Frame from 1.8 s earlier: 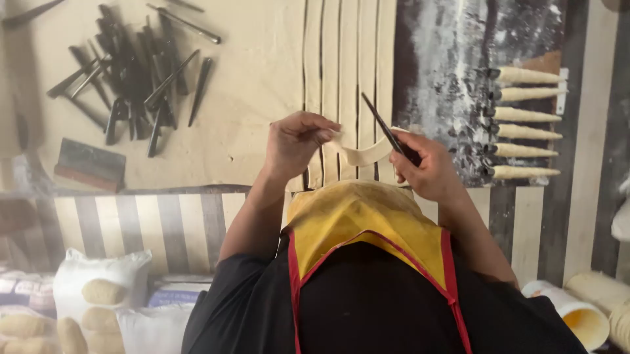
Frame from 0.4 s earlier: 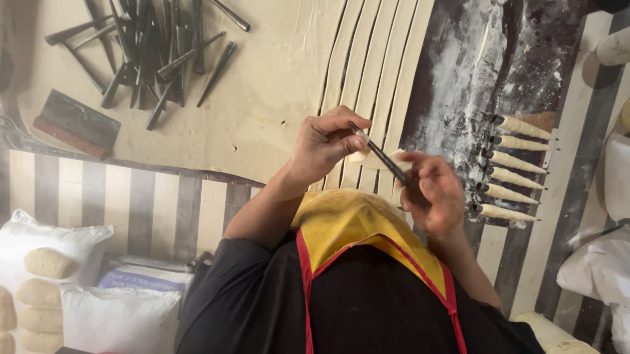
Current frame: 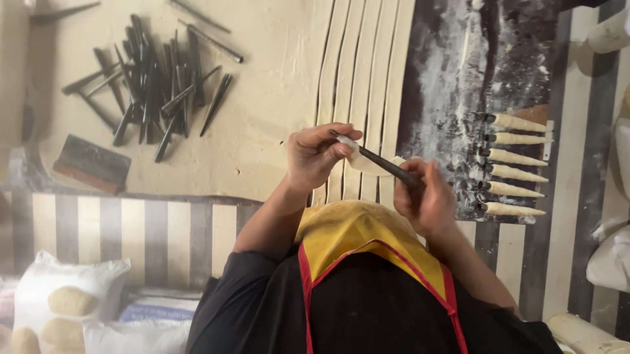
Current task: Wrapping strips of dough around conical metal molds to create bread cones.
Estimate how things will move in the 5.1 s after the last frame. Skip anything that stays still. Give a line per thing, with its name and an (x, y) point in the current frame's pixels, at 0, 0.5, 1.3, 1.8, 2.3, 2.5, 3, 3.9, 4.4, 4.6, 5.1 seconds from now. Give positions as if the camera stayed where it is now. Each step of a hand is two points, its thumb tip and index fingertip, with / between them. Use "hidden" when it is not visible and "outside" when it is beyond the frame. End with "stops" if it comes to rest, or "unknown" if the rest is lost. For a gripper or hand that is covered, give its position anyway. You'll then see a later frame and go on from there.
dark metal cone mold: (379, 160) (385, 165) (375, 159) (373, 162) (368, 159) (358, 161) (364, 161) (368, 149) (374, 145) (370, 145) (374, 155)
strip of dough: (362, 160) (365, 153) (361, 148) (359, 151) (360, 152) (353, 157) (363, 160) (368, 149) (374, 145) (370, 145) (374, 155)
left hand: (348, 151)/(352, 128) (357, 153)/(360, 128) (360, 155)/(357, 129) (365, 163)/(364, 135) (367, 168)/(366, 140) (363, 169)/(362, 145) (376, 178)/(378, 149) (382, 177)/(381, 147) (383, 176)/(388, 148) (381, 171)/(383, 146) (381, 179)/(386, 140)
right hand: (429, 163)/(405, 170) (436, 170)/(412, 201) (423, 170)/(399, 202) (409, 172)/(394, 190) (411, 166)/(390, 199) (418, 176)/(397, 183) (421, 168)/(402, 196) (414, 165)/(380, 176) (428, 166)/(390, 208) (420, 171)/(387, 172) (415, 171)/(418, 211)

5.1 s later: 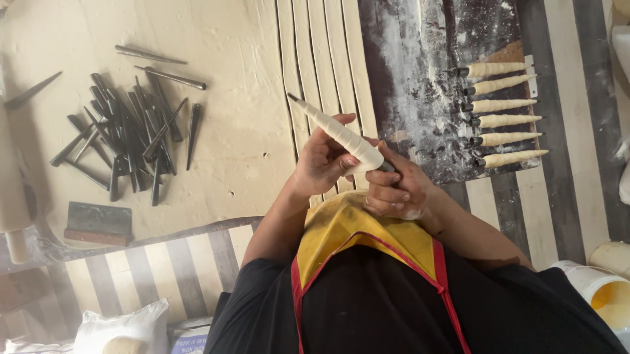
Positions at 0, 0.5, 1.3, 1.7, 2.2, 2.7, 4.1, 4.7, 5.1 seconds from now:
dark metal cone mold: (343, 136) (361, 132) (405, 136) (420, 126) (410, 130) (451, 107) (481, 31) stops
dark metal cone mold: (193, 135) (193, 135) (193, 135) (193, 135) (193, 135) (193, 135) (193, 135) (193, 135) (205, 125)
strip of dough: (343, 136) (361, 132) (406, 136) (421, 126) (411, 131) (450, 107) (477, 32) stops
left hand: (355, 158)/(350, 116) (356, 154)/(348, 122) (345, 159)/(341, 149) (384, 165)/(378, 151) (388, 158)/(384, 158) (409, 135)/(418, 131) (275, 129)/(273, 126) (194, 134)/(188, 129) (221, 129)/(212, 126)
right hand: (390, 139)/(402, 179) (352, 169)/(356, 126) (391, 175)/(388, 149) (386, 160)/(401, 139) (405, 145)/(396, 136) (456, 133)/(441, 114) (390, 155)/(400, 162) (367, 136)/(369, 126) (366, 130)/(368, 121)

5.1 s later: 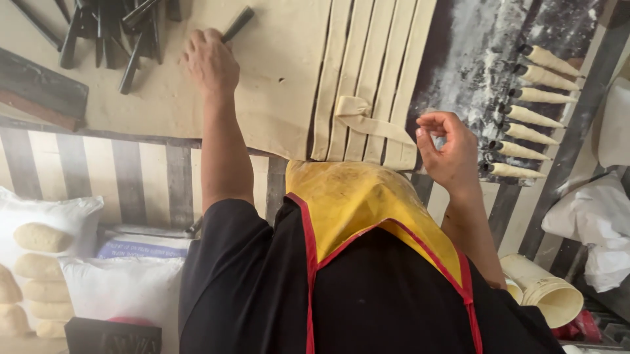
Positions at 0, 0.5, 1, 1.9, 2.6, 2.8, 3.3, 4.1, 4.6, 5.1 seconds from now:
dark metal cone mold: (228, 35) (223, 29) (380, 138) (427, 145) (444, 148) (429, 155) (444, 179) (452, 187) (458, 165) (458, 178)
strip of dough: (372, 124) (372, 124) (375, 129) (380, 137) (401, 187) (396, 178) (408, 179) (405, 174) (405, 161) (397, 152)
left hand: (230, 44)/(221, 35) (220, 40)/(207, 31) (363, 135)/(371, 133) (362, 94)/(368, 82) (388, 137)/(394, 134) (407, 136)/(416, 126) (418, 133)/(424, 131) (410, 140)/(418, 118) (418, 112)/(425, 92) (415, 107)/(419, 104)
right hand: (419, 128)/(425, 119) (424, 131)/(429, 123) (381, 153)/(398, 122) (409, 150)/(417, 148) (432, 154)/(437, 155) (428, 156)/(420, 144) (428, 173)/(429, 145) (436, 179)/(445, 157) (444, 162)/(453, 142) (436, 166)/(446, 149)

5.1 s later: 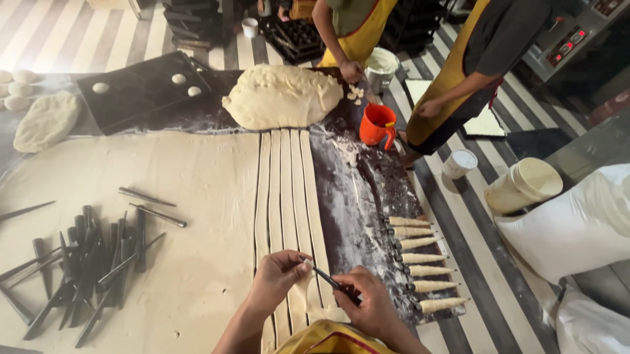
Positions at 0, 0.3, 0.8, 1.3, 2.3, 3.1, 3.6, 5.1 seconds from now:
dark metal cone mold: (334, 283) (328, 279) (331, 289) (326, 272) (330, 268) (320, 270) (318, 267) (315, 274)
strip of dough: (303, 293) (304, 290) (307, 289) (303, 280) (315, 271) (313, 270) (313, 265) (315, 274)
left hand: (307, 264)/(310, 263) (307, 263)/(302, 267) (310, 269)/(311, 263) (297, 259)/(298, 249) (313, 264)/(315, 255) (311, 272)/(315, 261) (317, 273)/(318, 259) (329, 296)/(324, 265)
right hand: (335, 295)/(334, 279) (334, 293)/(331, 277) (341, 286)/(334, 286) (359, 270)/(345, 273) (362, 263)/(361, 297) (359, 270)/(354, 292) (350, 283)/(350, 286) (353, 285)/(338, 310)

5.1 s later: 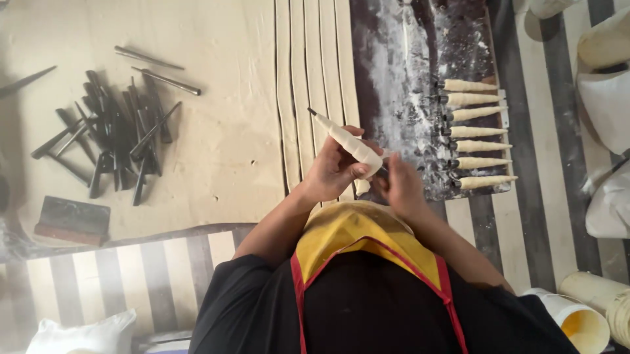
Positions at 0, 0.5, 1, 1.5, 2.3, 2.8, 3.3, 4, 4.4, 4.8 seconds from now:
dark metal cone mold: (348, 142) (354, 142) (352, 139) (356, 134) (409, 142) (461, 148) (460, 133) (515, 108) (555, 67) (491, 59)
strip of dough: (348, 142) (354, 142) (352, 139) (356, 134) (410, 141) (461, 148) (458, 134) (515, 108) (555, 67) (493, 58)
left hand: (363, 169)/(359, 131) (367, 170)/(361, 138) (366, 166)/(360, 133) (367, 167)/(360, 132) (376, 174)/(381, 169) (420, 182)/(416, 164) (421, 163)/(417, 158) (451, 141)/(443, 130) (479, 99)/(474, 88) (443, 75)/(442, 71)
right hand: (394, 155)/(372, 177) (393, 153)/(364, 160) (392, 152)/(382, 177) (404, 151)/(369, 168) (387, 177)/(390, 152) (427, 175)/(440, 154) (445, 158)/(440, 137) (467, 138)/(476, 115) (494, 93)/(497, 82) (452, 138)/(443, 135)

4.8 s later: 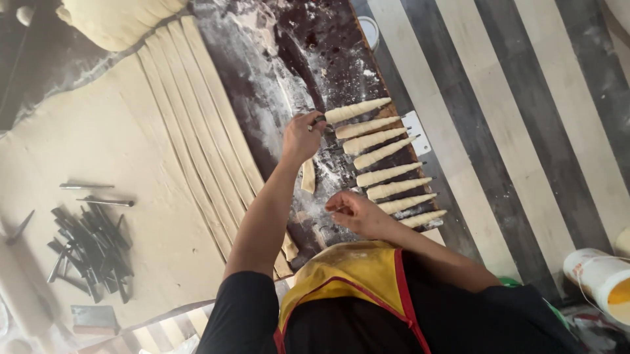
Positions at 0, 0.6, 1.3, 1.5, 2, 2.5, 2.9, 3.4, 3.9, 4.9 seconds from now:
dark metal cone mold: (352, 111) (335, 103) stops
dark metal cone mold: (94, 277) (94, 277) (94, 277) (94, 277) (94, 277) (96, 277) (112, 352) (252, 296) outside outside
strip of dough: (354, 110) (335, 103) stops
short piece of dough: (308, 177) (290, 189) (197, 320) (192, 317) (166, 325) outside outside (172, 311) (156, 338) (162, 338)
left hand: (322, 124)/(322, 116) (271, 189)/(273, 175) (183, 313)/(173, 305) (193, 314)/(187, 305) (166, 328)/(158, 326) outside outside (170, 314)/(162, 320) (165, 336)/(139, 330) (160, 347)/(153, 331)
right hand: (332, 218)/(329, 208) (317, 223)/(322, 202) (216, 327)/(219, 318) (189, 336)/(195, 324) (130, 265)/(119, 261) (120, 258)/(104, 251) (135, 324)/(136, 315) (253, 267)/(252, 253) outside/(184, 334) (203, 353)/(207, 336)

